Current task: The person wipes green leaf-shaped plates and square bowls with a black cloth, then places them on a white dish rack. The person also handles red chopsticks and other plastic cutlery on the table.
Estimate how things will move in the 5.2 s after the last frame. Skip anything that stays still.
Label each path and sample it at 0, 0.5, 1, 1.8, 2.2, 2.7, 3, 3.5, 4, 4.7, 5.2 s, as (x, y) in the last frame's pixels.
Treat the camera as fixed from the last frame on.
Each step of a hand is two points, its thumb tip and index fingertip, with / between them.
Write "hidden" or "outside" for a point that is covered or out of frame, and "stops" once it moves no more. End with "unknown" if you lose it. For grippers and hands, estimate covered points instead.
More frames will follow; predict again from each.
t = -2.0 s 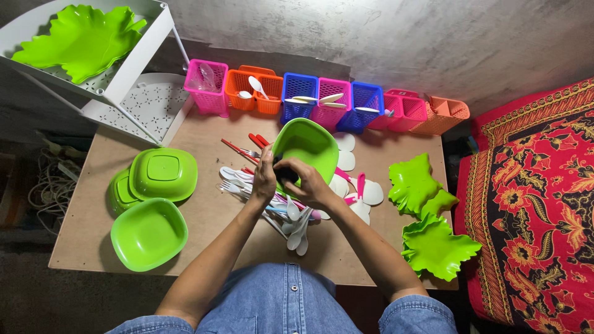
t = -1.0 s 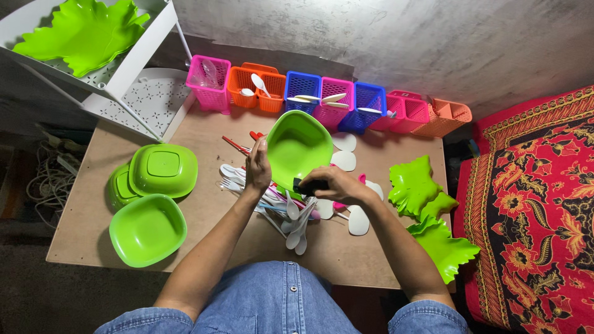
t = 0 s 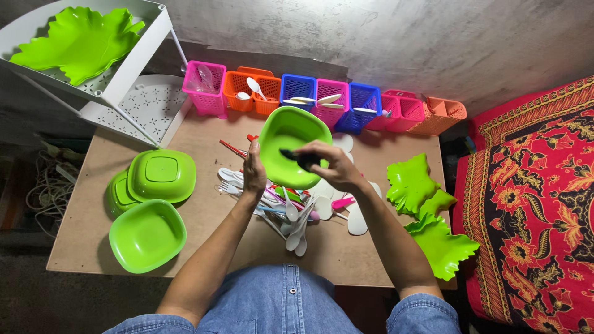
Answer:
green square bowl: (294, 147) (302, 148) (296, 151) (292, 150) (288, 148) (292, 153) (297, 156) (292, 155) (294, 166) stops
black cloth: (304, 160) (279, 162) (301, 131) (298, 125) (294, 160) (311, 134) (278, 158) (311, 167) (312, 155) (312, 139) (325, 149)
left hand: (254, 144)/(269, 141) (259, 147)/(275, 145) (258, 147)/(271, 137) (252, 143)/(267, 137) (251, 141)/(262, 134) (255, 146)/(269, 141) (258, 152)/(270, 146) (264, 142)/(272, 146) (256, 144)/(269, 145) (266, 150)/(271, 163) (263, 153)/(272, 162)
right hand: (311, 168)/(297, 150) (283, 174)/(274, 153) (311, 150)/(303, 132) (315, 148)/(300, 132) (305, 179)/(293, 164) (311, 149)/(310, 130) (284, 173)/(274, 153) (302, 178)/(297, 159) (321, 170)/(314, 155) (316, 152)/(313, 139) (336, 158)/(336, 137)

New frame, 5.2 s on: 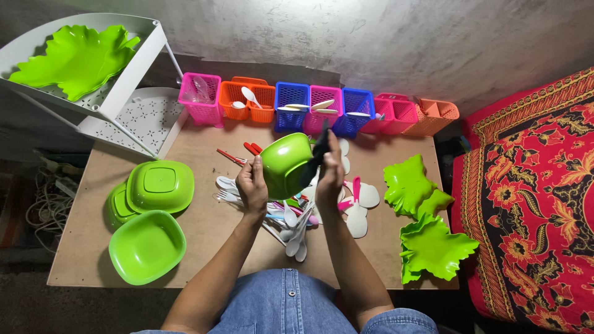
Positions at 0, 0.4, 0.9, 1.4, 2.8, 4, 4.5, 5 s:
black cloth: (319, 151) (301, 145) (299, 158) (320, 158) (299, 152) (327, 147) (304, 141) (286, 151)
right hand: (330, 160)/(330, 139) (305, 169)/(303, 146) (297, 173)/(301, 142) (323, 156)/(320, 145) (302, 161)/(300, 142) (328, 143)/(328, 134) (308, 153)/(307, 139) (292, 163)/(287, 146)

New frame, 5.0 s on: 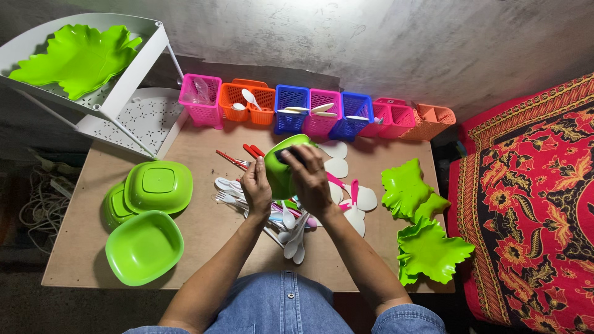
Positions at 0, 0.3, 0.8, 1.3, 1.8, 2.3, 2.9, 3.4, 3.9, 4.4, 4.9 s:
black cloth: (289, 155) (303, 149) (292, 150) (316, 160) (288, 155) (322, 141) (310, 155) (289, 161) (330, 152) (298, 155) (332, 145)
right hand: (294, 167)/(290, 150) (306, 160)/(305, 145) (297, 166)/(294, 146) (320, 152)/(317, 143) (289, 171)/(287, 151) (325, 150)/(324, 134) (319, 152)/(313, 150) (283, 177)/(281, 157) (339, 147)/(330, 144) (297, 169)/(297, 149) (336, 147)/(333, 137)

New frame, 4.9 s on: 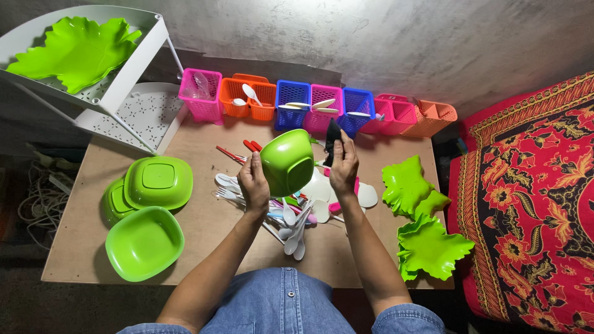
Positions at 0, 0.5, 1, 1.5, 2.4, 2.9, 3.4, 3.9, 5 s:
green square bowl: (287, 163) (287, 165) (281, 162) (276, 161) (283, 163) (274, 162) (284, 165) (284, 165) (280, 159)
black cloth: (332, 141) (314, 156) (304, 150) (319, 150) (317, 156) (311, 159) (283, 161) (318, 139) (283, 173)
left hand: (255, 153)/(266, 166) (255, 151)/(267, 165) (244, 153)/(258, 148) (234, 153)/(248, 151) (244, 154)/(257, 149) (233, 152)/(246, 149) (246, 151)/(261, 149) (245, 152)/(259, 150) (241, 150)/(256, 148)
right hand: (336, 143)/(334, 133) (314, 162)/(313, 146) (308, 163)/(303, 146) (321, 159)/(321, 147) (320, 156)/(317, 143) (319, 169)/(314, 154) (288, 176)/(279, 156) (323, 149)/(322, 133) (288, 187)/(281, 171)

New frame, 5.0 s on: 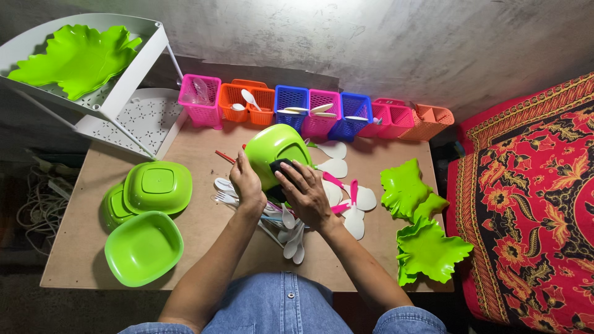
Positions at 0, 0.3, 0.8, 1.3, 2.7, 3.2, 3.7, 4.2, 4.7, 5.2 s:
green square bowl: (278, 162) (276, 165) (282, 155) (281, 145) (281, 145) (284, 145) (285, 144) (290, 146) (285, 143) (284, 144)
black cloth: (280, 176) (294, 174) (295, 146) (327, 161) (300, 149) (329, 143) (321, 149) (300, 147) (322, 155) (288, 154)
left hand: (238, 153)/(253, 151) (238, 153)/(252, 150) (270, 162)/(275, 154) (258, 160)/(263, 151) (265, 158)/(270, 150) (264, 157)/(270, 149) (264, 155)/(269, 147) (276, 159)/(282, 152) (262, 158)/(267, 151) (267, 160)/(271, 148)
right hand: (285, 190)/(278, 174) (301, 182)/(297, 169) (302, 160)/(295, 144) (328, 162)/(327, 150) (305, 158)/(307, 140) (334, 149)/(337, 135) (324, 154)/(323, 139) (302, 156)/(302, 136) (326, 150)/(324, 140) (292, 168)/(286, 151)

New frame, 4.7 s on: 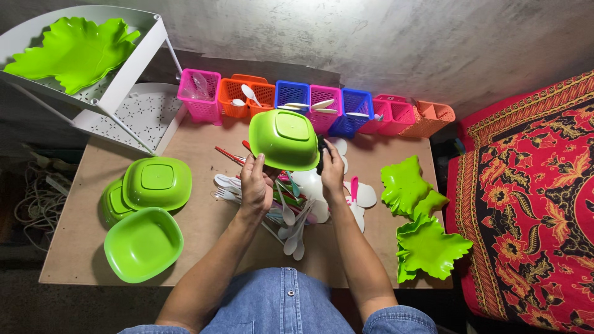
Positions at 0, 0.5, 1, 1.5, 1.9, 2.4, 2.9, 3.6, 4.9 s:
green square bowl: (284, 140) (283, 141) (287, 141) (286, 140) (287, 155) (287, 165) (286, 164) stops
black cloth: (322, 152) (288, 151) (341, 143) (322, 143) (319, 152) (317, 150) (286, 175) (299, 154) (316, 151)
left hand: (261, 155)/(266, 148) (266, 157)/(270, 145) (263, 153)/(269, 145) (257, 150)/(264, 142) (254, 153)/(265, 144) (249, 156)/(261, 150) (248, 154)/(260, 146) (244, 156)/(259, 147) (243, 154)/(254, 144)
right hand: (326, 147)/(323, 137) (292, 165)/(286, 148) (344, 151)/(348, 134) (324, 154)/(323, 135) (320, 164)/(315, 150) (321, 151)/(319, 139) (287, 188)/(279, 175) (303, 166)/(300, 150) (320, 156)/(319, 144)

